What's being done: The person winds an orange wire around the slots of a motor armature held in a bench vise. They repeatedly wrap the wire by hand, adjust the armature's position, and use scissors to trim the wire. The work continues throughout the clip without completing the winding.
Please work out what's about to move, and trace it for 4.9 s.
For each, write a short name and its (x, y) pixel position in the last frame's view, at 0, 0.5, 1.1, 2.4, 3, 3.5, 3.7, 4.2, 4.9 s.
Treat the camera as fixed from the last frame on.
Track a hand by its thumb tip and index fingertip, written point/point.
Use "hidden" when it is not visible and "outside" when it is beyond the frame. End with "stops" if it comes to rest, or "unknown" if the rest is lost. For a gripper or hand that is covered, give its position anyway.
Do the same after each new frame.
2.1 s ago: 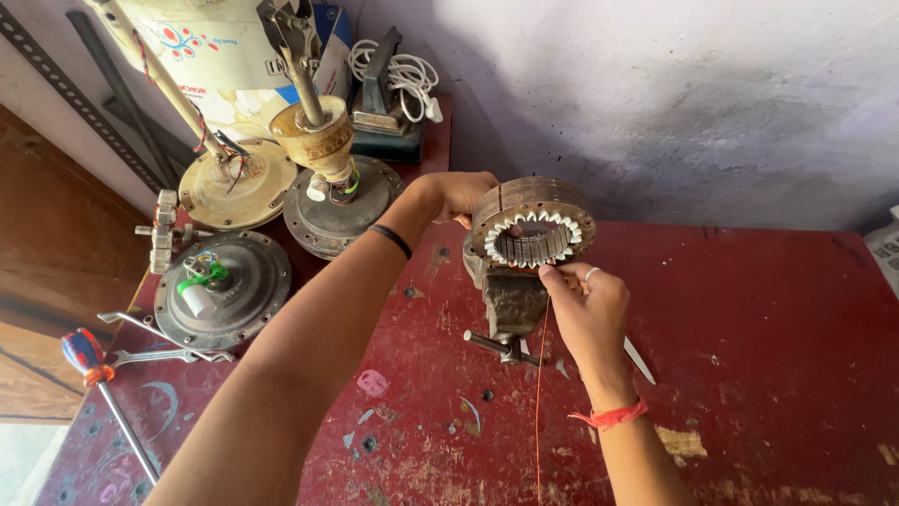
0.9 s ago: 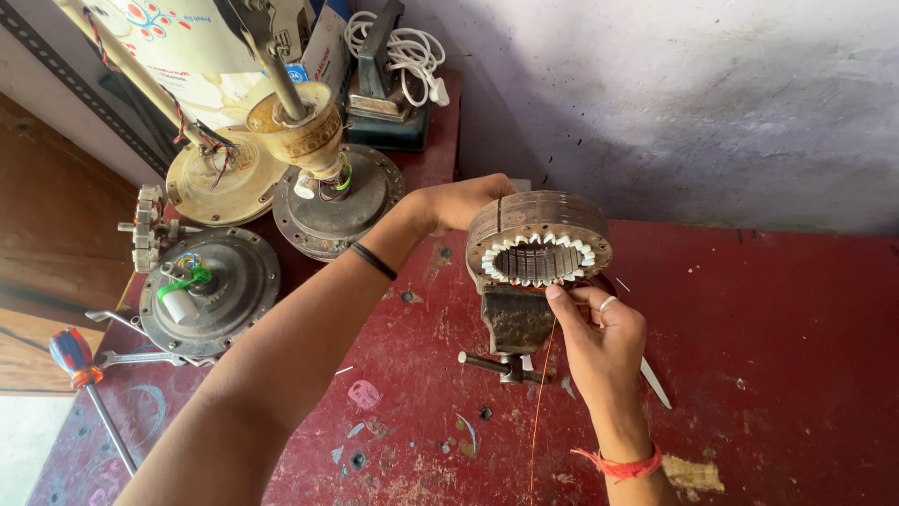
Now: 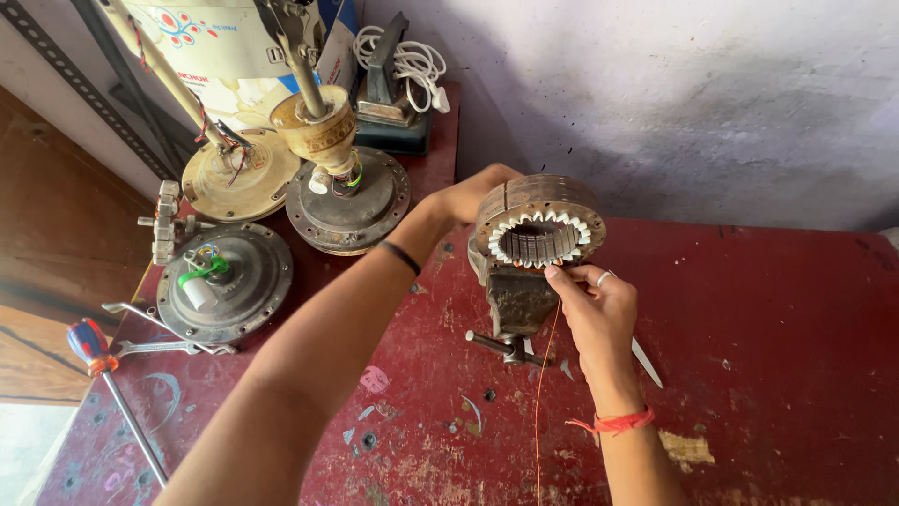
thin orange copper wire: (544, 363) (547, 379) (546, 379) (531, 381) (557, 387) (530, 382) (542, 383) (548, 389) (615, 417)
left hand: (532, 215)/(537, 212) (530, 282)/(521, 211) (529, 274)/(521, 230) (529, 275)/(522, 233) (525, 274)/(518, 232) (527, 278)/(517, 225) (487, 267)/(467, 223) (550, 340)/(571, 308) (562, 331)/(559, 306)
right hand: (552, 272)/(552, 275) (552, 272)/(553, 275) (551, 272)/(552, 277) outside (567, 345)/(564, 344) (559, 449)/(566, 438) (543, 351)/(560, 332) (536, 433)/(536, 422) (603, 290)/(598, 281)

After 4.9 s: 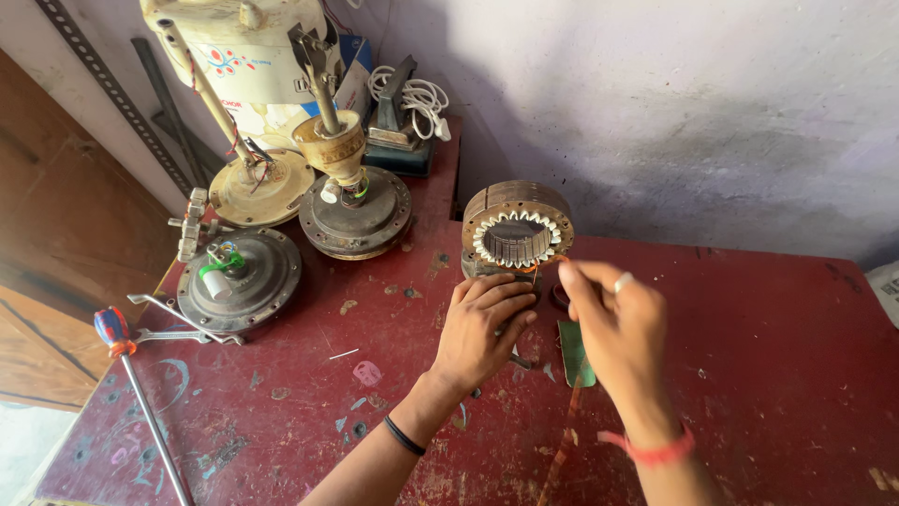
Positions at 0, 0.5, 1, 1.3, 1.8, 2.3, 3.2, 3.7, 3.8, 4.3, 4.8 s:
thin orange copper wire: (576, 387) (529, 359) (525, 351) (514, 361) (512, 374) (512, 373) (532, 380) (533, 366) (537, 369) (542, 306) (544, 305)
left hand: (534, 315)/(533, 294) (437, 214)/(460, 218) (495, 173)/(520, 218) (490, 173)/(520, 214) (487, 170)/(521, 213) (449, 193)/(500, 232) (477, 186)/(512, 209) (475, 177)/(513, 206) (480, 176)/(518, 208) (495, 186)/(523, 206) (473, 185)/(501, 188)
right hand: (566, 274)/(565, 270) (523, 237)/(532, 234) (526, 234)/(531, 229) (500, 285)/(508, 275) (495, 285)/(501, 279) (494, 273)/(503, 267) (525, 280)/(536, 273) (532, 272)/(538, 283) (532, 275)/(537, 286) (537, 290)/(536, 300) (535, 294)/(547, 295)

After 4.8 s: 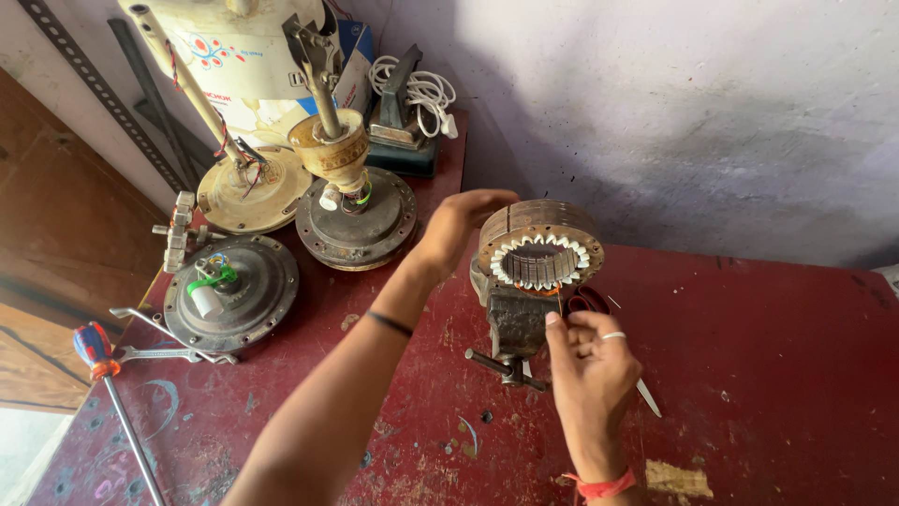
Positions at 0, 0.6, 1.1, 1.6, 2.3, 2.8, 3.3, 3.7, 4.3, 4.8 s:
thin orange copper wire: (563, 330) (570, 374) (572, 362) (560, 349) (562, 368) (567, 333) (563, 333) (576, 365) (584, 379) (582, 380)
left hand: (485, 195)/(515, 196) (530, 291)/(517, 218) (530, 289)/(518, 224) (527, 289)/(517, 227) (530, 290)/(523, 244) (530, 293)/(526, 248) (528, 292)/(523, 245) (529, 293)/(522, 243) (526, 293)/(522, 236) (526, 296)/(524, 245)
right hand: (553, 318)/(567, 319) (540, 292)/(582, 229) (547, 290)/(571, 216) (547, 286)/(573, 222) (558, 312)/(569, 305) (564, 330)/(565, 334) (559, 338)/(560, 343) (554, 300)/(606, 231) (549, 289)/(570, 238) (549, 292)/(570, 242)

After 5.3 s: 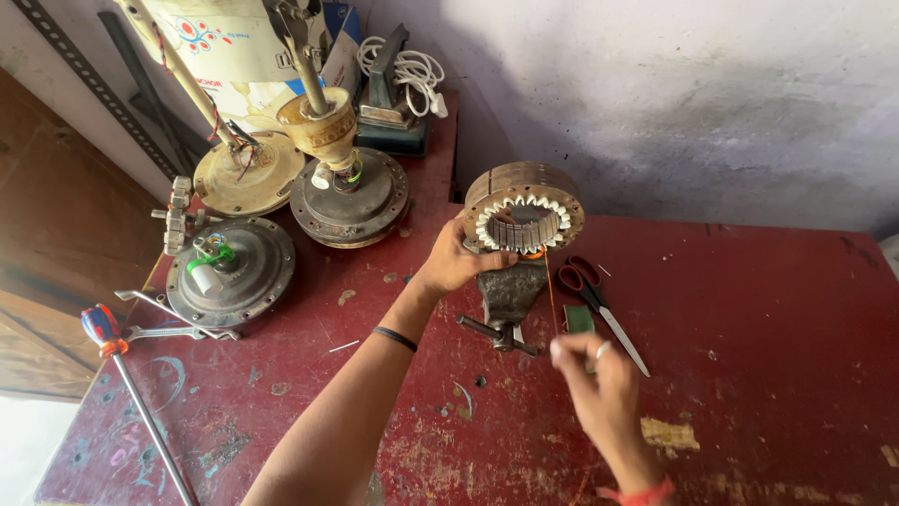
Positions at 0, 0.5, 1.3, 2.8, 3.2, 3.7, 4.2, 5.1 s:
thin orange copper wire: (556, 340) (523, 375) (552, 378) (555, 297) (547, 364) (531, 345) (527, 350) (524, 357)
left hand: (513, 263)/(512, 229) (513, 261)/(510, 222) (517, 267)/(516, 233) (551, 314)/(547, 296) (451, 251)/(449, 237) (477, 151)/(517, 191) (493, 157)/(524, 191) (474, 182)/(506, 197)
right hand: (557, 348)/(557, 348) (564, 382)/(569, 374) (553, 501)/(552, 498) (580, 283)/(576, 272) (538, 224)/(548, 219) (528, 206)/(532, 204) (518, 254)/(526, 245) (508, 267)/(516, 259)

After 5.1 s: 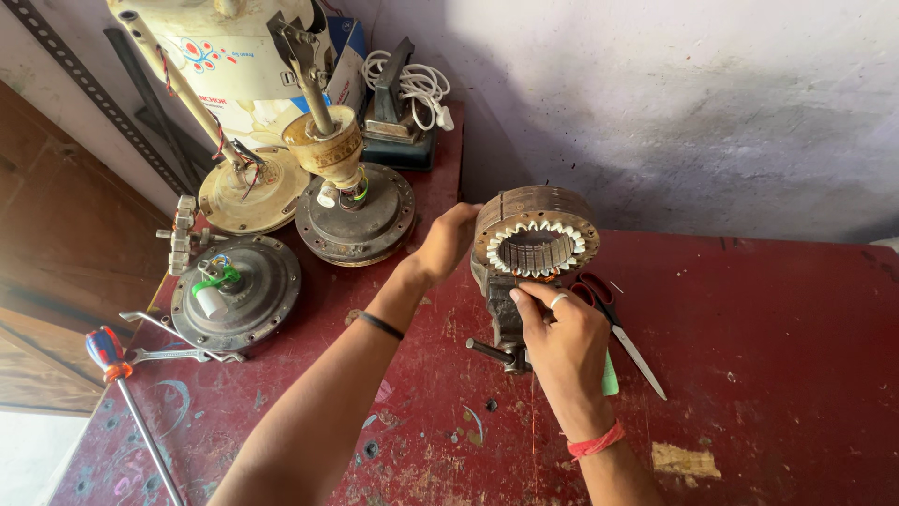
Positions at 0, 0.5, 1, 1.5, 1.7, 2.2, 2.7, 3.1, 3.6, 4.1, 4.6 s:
thin orange copper wire: (534, 387) (535, 392) (545, 392) (557, 401) (566, 397) (564, 295) (550, 292) (539, 289) (546, 347) (553, 321) (544, 305)
left hand: (478, 205)/(511, 218) (510, 295)/(514, 227) (520, 287)/(510, 229) (512, 289)/(519, 238) (509, 281)/(519, 238) (512, 296)/(524, 223) (524, 294)/(535, 212) (523, 288)/(504, 205) (564, 363)/(529, 342) (551, 330)/(568, 349) (538, 305)/(549, 349)
right hand: (516, 294)/(524, 286) (520, 293)/(536, 278) (529, 299)/(543, 293) (545, 277)/(547, 284) (547, 276)/(548, 285) (564, 296)/(563, 306) (552, 289)/(549, 301) (544, 292)/(547, 304) (582, 252)/(556, 204) (582, 261)/(544, 243) (582, 265)/(557, 240)

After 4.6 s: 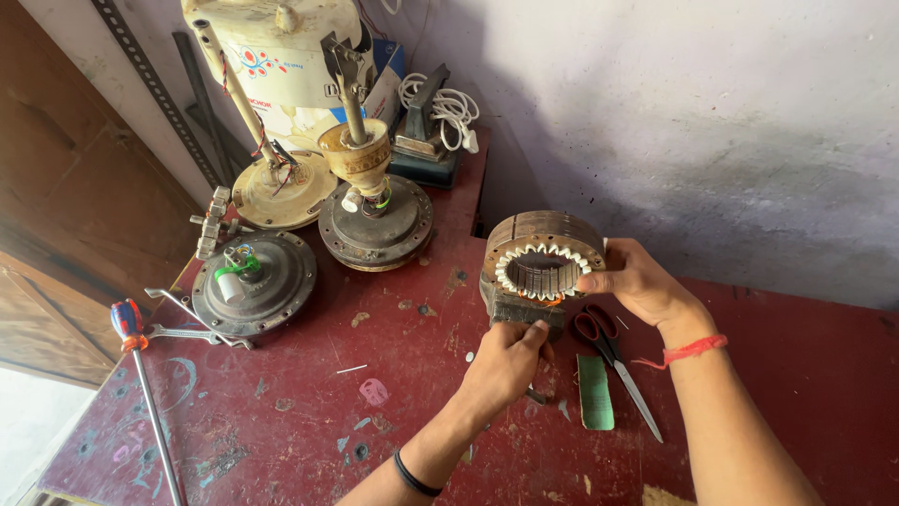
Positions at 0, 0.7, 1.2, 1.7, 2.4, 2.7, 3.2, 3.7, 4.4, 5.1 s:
thin orange copper wire: (545, 320) (542, 361) (532, 369) (533, 360) (516, 379) (514, 379) (510, 363) (520, 345) (526, 351) (536, 356)
left hand: (539, 319)/(545, 363) (538, 359)/(538, 404) (529, 378)/(528, 418) (531, 362)/(526, 396) (506, 403)/(496, 434) (505, 410)/(490, 443) (502, 324)/(456, 253) (532, 301)/(523, 228) (525, 301)/(529, 247) (525, 305)/(529, 255)
right hand: (586, 286)/(566, 262) (567, 311)/(560, 274) (552, 312)/(551, 275) (554, 311)/(561, 256) (555, 300)/(549, 274) (551, 304)/(547, 271) (549, 302)/(546, 265) (545, 303)/(547, 265) (550, 307)/(553, 266) (556, 317)/(574, 283)

